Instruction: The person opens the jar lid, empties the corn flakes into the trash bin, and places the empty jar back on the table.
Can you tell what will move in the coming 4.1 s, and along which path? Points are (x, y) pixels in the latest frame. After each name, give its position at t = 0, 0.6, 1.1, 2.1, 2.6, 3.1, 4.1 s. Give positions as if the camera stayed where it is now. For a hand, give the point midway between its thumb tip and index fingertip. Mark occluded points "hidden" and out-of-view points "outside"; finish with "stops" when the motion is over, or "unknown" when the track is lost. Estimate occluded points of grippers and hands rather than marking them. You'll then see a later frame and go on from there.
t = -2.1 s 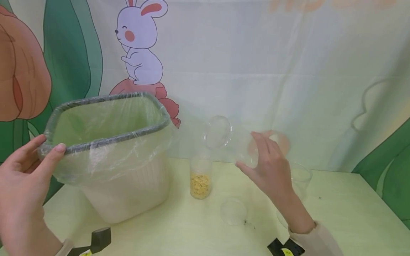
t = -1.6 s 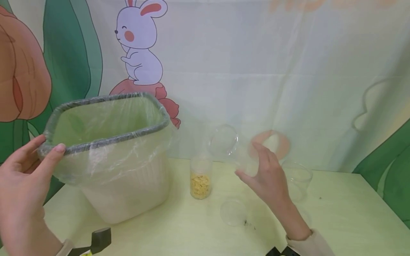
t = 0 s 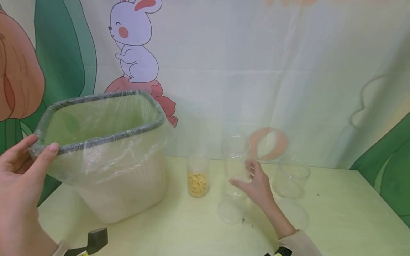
left hand: (57, 140) (57, 140) (57, 140) (46, 141) (57, 141) unknown
right hand: (236, 167) (235, 168) (234, 168) (241, 161) (251, 151) (251, 151) (217, 171)

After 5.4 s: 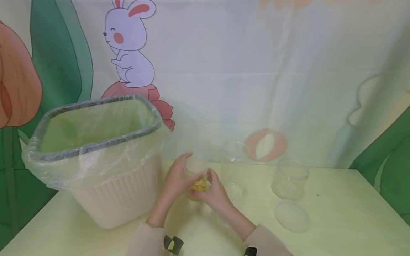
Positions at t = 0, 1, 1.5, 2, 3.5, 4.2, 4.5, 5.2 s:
clear jar of corn flakes: (199, 181) (197, 181) (201, 183) (210, 187) (219, 196) stops
small translucent round jar lid: (197, 164) (195, 165) (196, 168) (202, 175) (208, 184) stops
left hand: (198, 160) (197, 162) (198, 166) (204, 169) (207, 179) stops
right hand: (201, 174) (198, 176) (200, 180) (210, 183) (220, 191) stops

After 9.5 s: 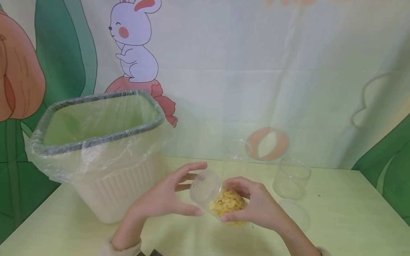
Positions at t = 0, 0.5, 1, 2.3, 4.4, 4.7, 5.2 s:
clear jar of corn flakes: (221, 199) (220, 200) (221, 201) (231, 190) (238, 187) stops
small translucent round jar lid: (206, 187) (204, 188) (204, 190) (196, 180) (198, 204) (196, 208) (196, 212)
left hand: (205, 182) (205, 184) (203, 184) (197, 174) (199, 193) (197, 197) (196, 201)
right hand: (220, 195) (219, 196) (219, 196) (230, 187) (237, 183) stops

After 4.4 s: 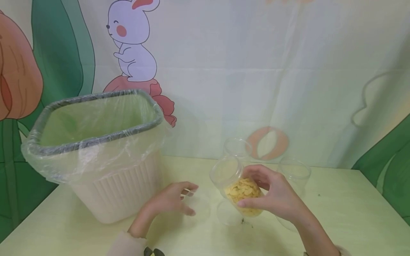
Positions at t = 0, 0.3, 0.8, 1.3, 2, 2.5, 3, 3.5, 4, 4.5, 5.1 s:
small translucent round jar lid: (197, 205) (195, 208) stops
left hand: (198, 193) (197, 197) (196, 201) (196, 202) (196, 193) (199, 188) (198, 183) (194, 179) (185, 172) (173, 166) (151, 156)

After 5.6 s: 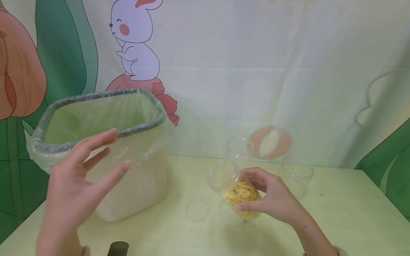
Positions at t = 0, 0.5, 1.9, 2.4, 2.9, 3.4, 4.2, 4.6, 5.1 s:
clear jar of corn flakes: (235, 190) (234, 191) (233, 192) (231, 190) (224, 182) (212, 165) (192, 145) (182, 135) (169, 119)
left hand: (130, 148) (101, 140) (53, 136) (55, 139) stops
right hand: (235, 186) (234, 187) (232, 189) (231, 187) (225, 178) (214, 165) (197, 146) (188, 138) (176, 124)

